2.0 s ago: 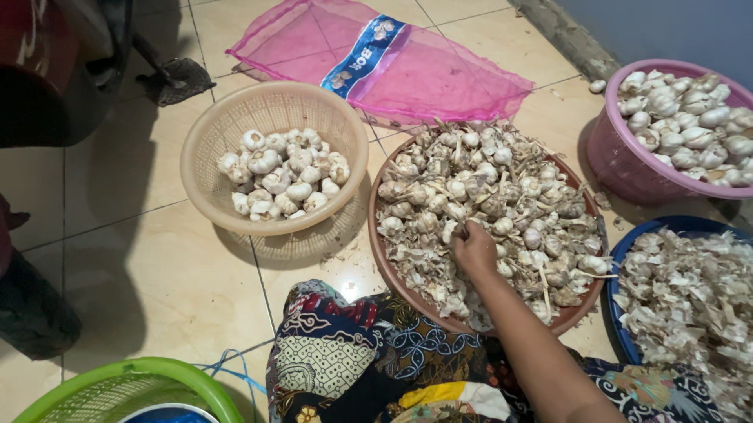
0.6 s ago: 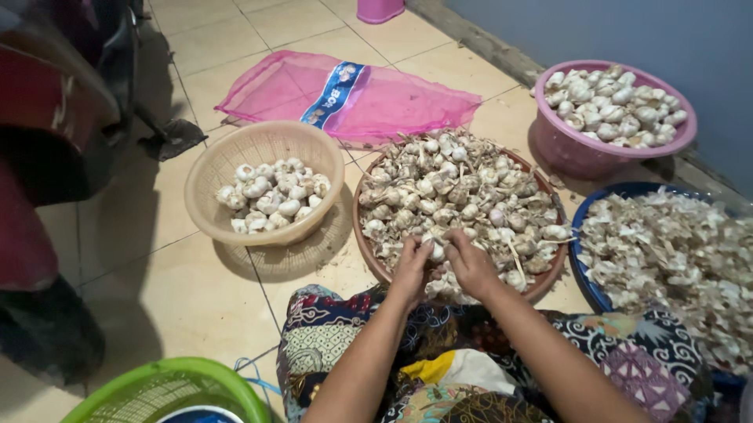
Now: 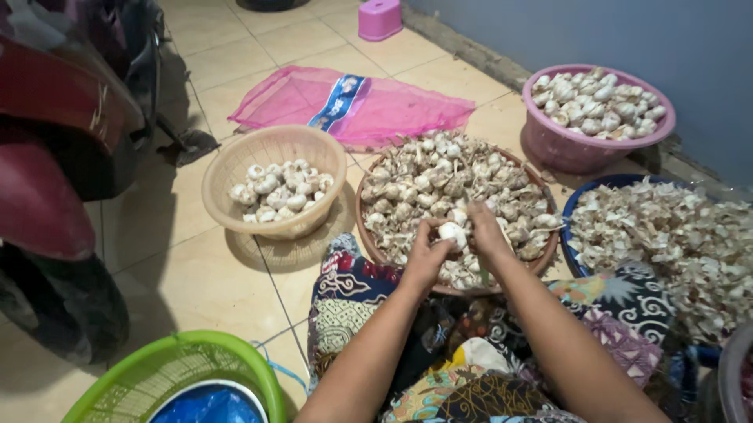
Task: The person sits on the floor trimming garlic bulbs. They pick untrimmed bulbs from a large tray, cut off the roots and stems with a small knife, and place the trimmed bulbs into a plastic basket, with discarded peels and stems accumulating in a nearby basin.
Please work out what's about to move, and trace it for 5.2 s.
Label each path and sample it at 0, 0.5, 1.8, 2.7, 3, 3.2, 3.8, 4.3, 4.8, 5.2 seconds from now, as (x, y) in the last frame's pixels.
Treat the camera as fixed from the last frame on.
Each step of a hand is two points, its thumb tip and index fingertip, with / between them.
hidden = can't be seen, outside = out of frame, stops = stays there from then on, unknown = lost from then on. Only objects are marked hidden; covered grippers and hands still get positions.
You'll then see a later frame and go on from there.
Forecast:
small green-handled knife: (480, 258) (471, 230) (468, 242) (472, 249) (474, 246) (478, 245) (475, 240) (470, 248) stops
garlic bulb: (452, 236) (440, 235) (446, 254) (445, 246) (452, 246) (454, 247) (452, 249) (451, 255) (444, 253) (439, 257)
left hand: (452, 241)/(446, 224) (434, 227)/(438, 220) (442, 235)/(441, 242) (448, 249)/(441, 239) (457, 256)/(445, 236) (457, 257)/(450, 237) (456, 254)/(452, 239) (444, 240)/(445, 241) (431, 236)/(442, 245) (436, 240)/(442, 247)
right hand: (468, 200)/(462, 211) (450, 224)/(451, 228) (450, 239)/(452, 243) (454, 237)/(453, 234) (453, 240)/(456, 239) (462, 232)/(461, 242) (458, 234)/(458, 239) (450, 245)/(456, 237) (448, 257)/(451, 243) (455, 242)/(464, 234)

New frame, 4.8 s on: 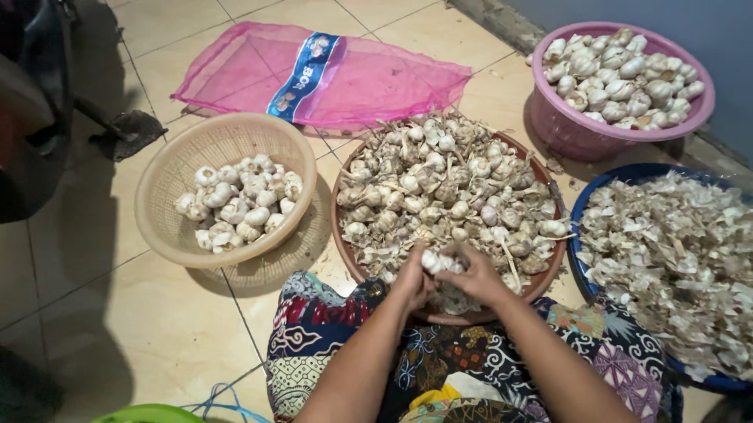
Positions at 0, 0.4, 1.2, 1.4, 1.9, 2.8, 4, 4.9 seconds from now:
small green-handled knife: (462, 260) (466, 254) (481, 256) (472, 229) (414, 206) (422, 230) (395, 219) (404, 224)
handful of garlic peels: hidden hidden hidden hidden (424, 275) (470, 262) (411, 265) (423, 295)
left hand: (422, 241)/(435, 250) (428, 247)/(434, 253) (376, 201)/(337, 181) (462, 257)/(443, 234) (408, 232)/(401, 226) (426, 244)/(416, 234) (403, 231)/(393, 229) (408, 238)/(398, 232)
right hand: (442, 270)/(446, 252) (450, 249)/(459, 237) (466, 234)/(458, 241) (468, 217)/(450, 215) (418, 299)/(421, 270) (464, 246)/(464, 240) (413, 288)/(408, 267) (421, 307)/(428, 301)

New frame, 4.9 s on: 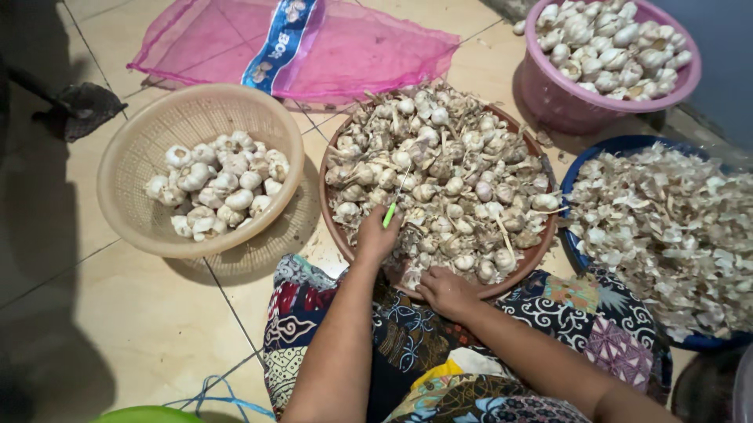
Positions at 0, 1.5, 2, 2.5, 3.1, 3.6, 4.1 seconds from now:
small green-handled knife: (395, 202) (425, 227) (473, 229) (510, 267) (471, 237) (474, 223) (464, 239)
handful of garlic peels: (416, 274) (640, 227) hidden hidden hidden hidden hidden
left hand: (400, 216)/(389, 211) (429, 233)/(421, 231) (464, 249)/(456, 230) (443, 239)/(434, 234) (441, 242)/(441, 230) (449, 246)/(445, 227) (445, 243)/(437, 226)
right hand: (416, 286)/(422, 279) (618, 231)/(633, 199) (456, 224)/(445, 211) (473, 267)/(480, 253) (452, 235)/(455, 231) (455, 235)/(460, 234) (458, 241)/(449, 222)

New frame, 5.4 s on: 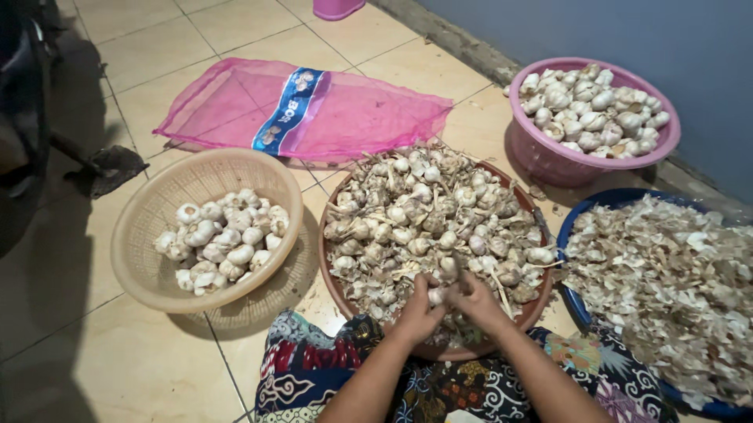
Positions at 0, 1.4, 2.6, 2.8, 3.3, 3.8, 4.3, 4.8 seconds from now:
small green-handled knife: (460, 280) (478, 276) (471, 279) (463, 277) (478, 283) (456, 296) (465, 273) (463, 274)
garlic bulb: (438, 295) (453, 291) (442, 284) (440, 289) (441, 286) (431, 278) (439, 286) hidden
left hand: (446, 300)/(433, 281) (451, 305)/(443, 283) (445, 297)/(437, 275) (446, 299)/(440, 276) (442, 293)/(438, 274) (431, 282)/(426, 271) (440, 291)/(429, 276) (371, 251)/(356, 230)
right hand: (450, 290)/(448, 281) (460, 280)/(460, 286) (459, 286)/(456, 277) (449, 289)/(458, 270) (465, 272)/(462, 281) (449, 291)/(442, 274) (457, 290)/(459, 278) (454, 280)/(449, 283)

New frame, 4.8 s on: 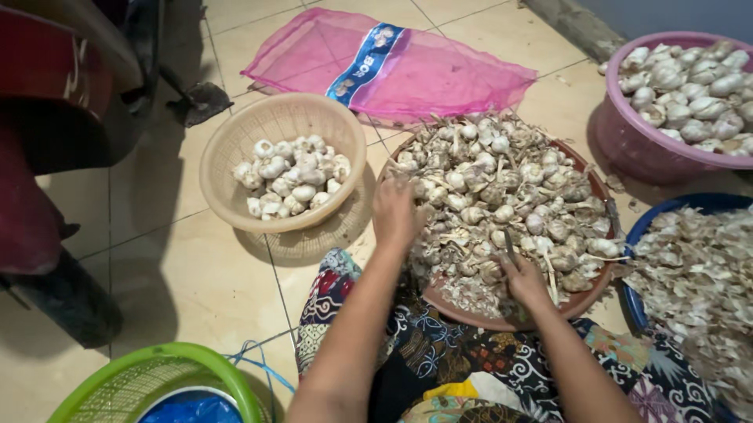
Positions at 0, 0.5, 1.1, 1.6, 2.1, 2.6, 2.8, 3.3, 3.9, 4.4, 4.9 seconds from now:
small green-handled knife: (511, 255) (500, 259) (493, 256) (484, 250) (503, 263) (503, 259) (498, 260) (502, 259) (493, 259) (485, 258) (495, 265)
garlic bulb: hidden (425, 241) (459, 259) (462, 268) (467, 264) (462, 258) (466, 259) (468, 258) (460, 267) (463, 269) (464, 259)
left hand: (423, 213)/(412, 189) (435, 259)/(436, 253) (456, 249)/(460, 251) (467, 283)/(459, 255) (456, 260)/(465, 255) (452, 262)/(462, 244) (456, 266)/(459, 247) (463, 269)/(465, 250) (460, 262)/(462, 260) (470, 281)/(462, 258) (463, 267)/(455, 253)
right hand: (500, 259)/(494, 261) (492, 270)/(492, 265) (472, 261)/(475, 255) (471, 258)/(471, 257) (496, 249)/(495, 254) (496, 256)/(506, 247) (483, 260)/(483, 250) (483, 255)/(484, 252) (477, 260)/(475, 258) (474, 265)/(475, 257) (480, 264)/(478, 263)

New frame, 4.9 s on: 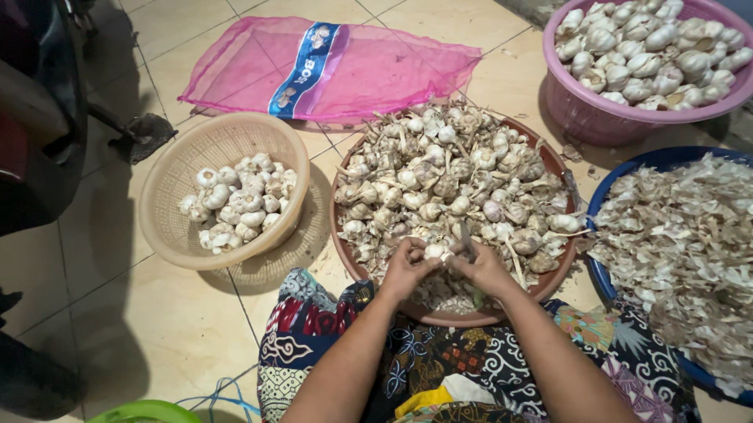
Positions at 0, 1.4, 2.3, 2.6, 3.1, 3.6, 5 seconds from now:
small green-handled knife: (469, 253) (481, 240) (467, 242) (467, 244) (479, 240) (460, 258) (464, 242)
left hand: (437, 261)/(427, 247) (376, 240)/(376, 237) (439, 256)/(433, 244) (439, 251)/(440, 244) (452, 260)/(444, 249) (439, 252)/(431, 246) (440, 252)/(439, 244)
right hand: (454, 254)/(453, 253) (464, 250)/(463, 241) (449, 250)/(452, 242) (450, 246)/(450, 239) (462, 236)/(459, 237) (449, 249)/(442, 240) (450, 249)/(450, 241)

